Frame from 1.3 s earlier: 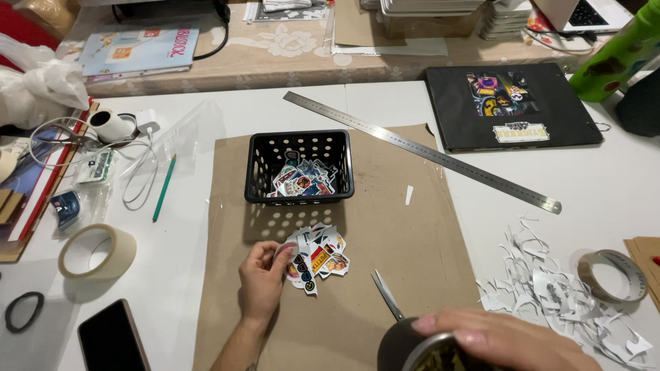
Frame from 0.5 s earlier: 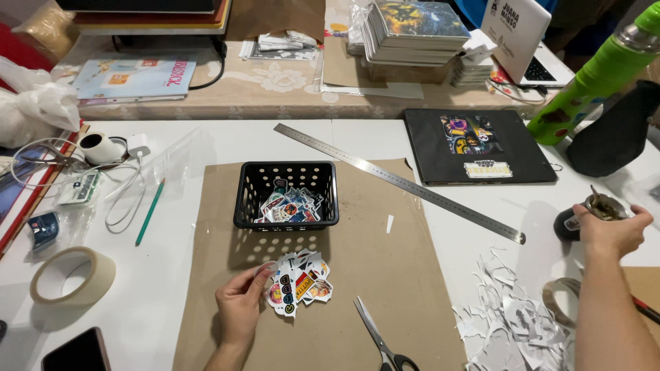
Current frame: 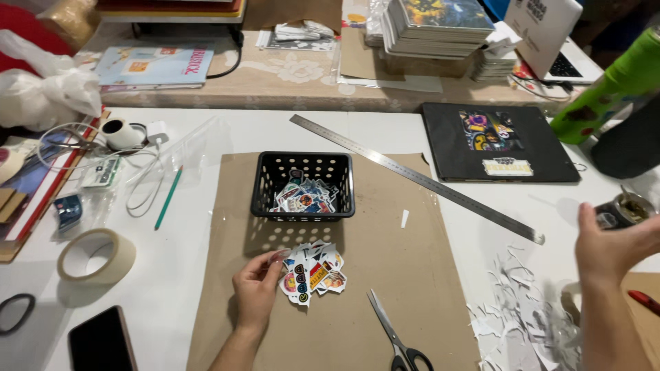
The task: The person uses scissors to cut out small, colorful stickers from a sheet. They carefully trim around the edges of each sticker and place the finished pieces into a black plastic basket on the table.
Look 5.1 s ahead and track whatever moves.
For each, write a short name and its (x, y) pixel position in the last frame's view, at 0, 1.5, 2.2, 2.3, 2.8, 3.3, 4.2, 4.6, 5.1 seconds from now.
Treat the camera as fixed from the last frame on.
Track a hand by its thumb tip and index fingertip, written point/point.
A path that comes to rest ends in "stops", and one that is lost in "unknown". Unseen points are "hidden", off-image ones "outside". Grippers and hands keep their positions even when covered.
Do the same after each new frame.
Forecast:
black-handled scissors: (396, 338) (412, 248) (425, 248) (420, 252) (339, 293) (356, 282) stops
round pink and white sticker: (280, 256) (359, 255) (357, 265) (358, 260) (312, 244) (328, 252) (328, 249) (325, 247) (322, 246)
left hand: (281, 261)/(279, 250) (361, 254)/(366, 260) (374, 268)/(373, 267) (365, 262)/(369, 259) (317, 238)/(323, 246) (336, 244)/(326, 282) (336, 241)/(337, 262) (333, 241)/(337, 247) (330, 239)/(330, 245)
right hand: (588, 200)/outside (379, 260)/(399, 252) (384, 260)/(410, 254) (383, 263)/(404, 256) (319, 306)/(336, 308) (332, 299)/(347, 305) (337, 296)/(350, 300) (341, 300)/(348, 300) (341, 303)/(347, 301)

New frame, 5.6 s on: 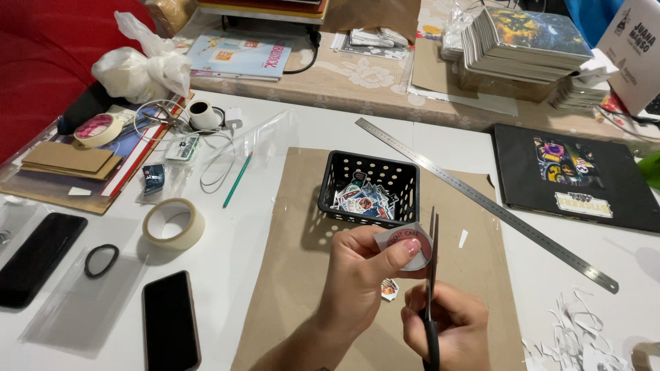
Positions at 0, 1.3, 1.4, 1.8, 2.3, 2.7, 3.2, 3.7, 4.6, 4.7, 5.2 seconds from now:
round pink and white sticker: (405, 247) (393, 238) (393, 238) (410, 260) (411, 257) (410, 255) (407, 252) (404, 248) (399, 240) (399, 239) (413, 255)
left hand: (415, 245)/(414, 253) (403, 237)/(410, 240) (402, 238)/(411, 240) (424, 260)/(420, 267) (427, 260)/(411, 272) (426, 258)/(414, 267) (424, 255)/(408, 267) (418, 251)/(409, 261) (408, 244)/(408, 247) (407, 244)/(406, 246) (422, 253)/(426, 256)

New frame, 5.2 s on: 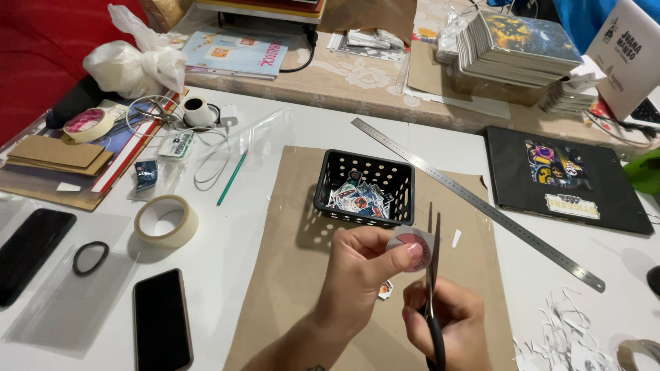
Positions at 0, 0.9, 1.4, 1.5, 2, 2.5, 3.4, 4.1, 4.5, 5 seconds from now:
left hand: (418, 250)/(422, 253) (425, 258)/(425, 268) (423, 256)/(425, 255) (422, 256)/(423, 255) (419, 252)/(422, 246) (415, 247)/(412, 246) (429, 262)/(432, 260) (426, 258)/(417, 265) (424, 257)/(397, 268) (431, 260)/(409, 278)

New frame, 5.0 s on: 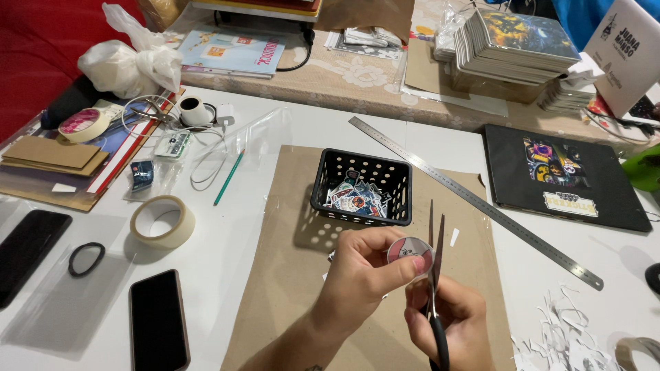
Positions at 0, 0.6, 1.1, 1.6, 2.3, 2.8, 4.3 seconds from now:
black-handled scissors: (433, 292) (433, 291) (433, 293) (434, 298) (476, 289) (590, 283) (432, 287)
round pink and white sticker: (410, 258) (410, 258) (408, 256) (403, 258) (410, 254) (428, 250) (414, 257)
thin paper offcut strip: hidden hidden hidden hidden (435, 255) (544, 274) hidden
left hand: (427, 260)/(405, 278) (426, 260)/(410, 274) (422, 259)/(401, 273) (419, 266)/(405, 273) (430, 260)/(392, 272) (438, 256)/(439, 258) (428, 250)/(431, 266)
right hand: (407, 309)/(421, 314) (405, 307)/(416, 313) (409, 313)/(417, 315) (416, 320)/(424, 323) (433, 298)/(451, 301) (562, 296)/(562, 291) (402, 296)/(419, 305)

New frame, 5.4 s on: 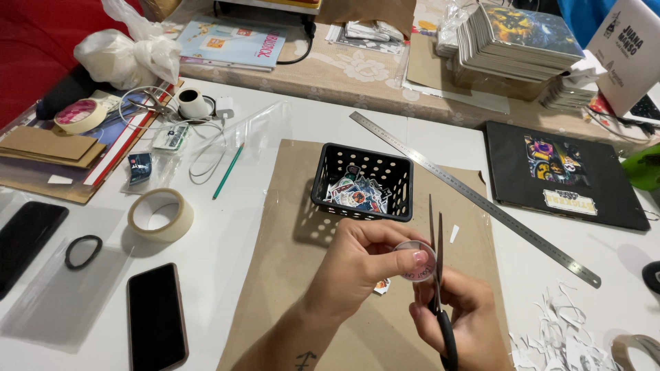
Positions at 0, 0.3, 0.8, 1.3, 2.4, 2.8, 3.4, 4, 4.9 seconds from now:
round pink and white sticker: (415, 261) (414, 262) (414, 267) (415, 271) (426, 252) (426, 251) (421, 251) stops
left hand: (426, 258)/(427, 257) (427, 260)/(429, 261) (427, 266)/(426, 265) (432, 273)/(429, 266) (438, 248)/(435, 274) (435, 247)/(438, 262) (430, 247)/(429, 256) (426, 247)/(426, 247) (430, 250)/(428, 246)
right hand: (415, 305)/(429, 310) (418, 311)/(432, 313) (423, 314)/(432, 316) (428, 319)/(440, 324) (409, 295)/(423, 302) (408, 293)/(421, 297) (411, 298)/(427, 306) (412, 304)/(427, 308) (408, 299)/(411, 294)

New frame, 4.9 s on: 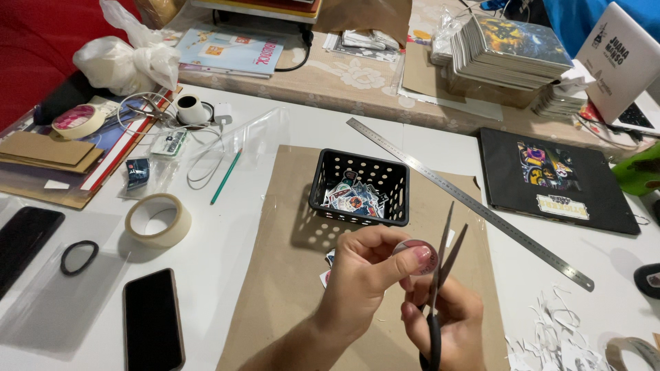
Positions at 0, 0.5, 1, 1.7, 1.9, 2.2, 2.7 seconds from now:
black-handled scissors: (434, 291) (431, 291) (434, 288) (432, 291) (432, 293) (431, 295) (461, 285)
left hand: (425, 254)/(424, 249) (429, 248)/(432, 261) (428, 249)/(432, 257) (423, 249)/(423, 249) (423, 249)/(422, 251) (419, 246)/(420, 249) (424, 251)/(410, 201)
right hand: (404, 303)/(408, 297) (402, 301)/(416, 308) (405, 298)/(414, 300) (404, 308)/(422, 314) (405, 309)/(423, 315) (405, 309)/(419, 316) (425, 300)/(442, 278)

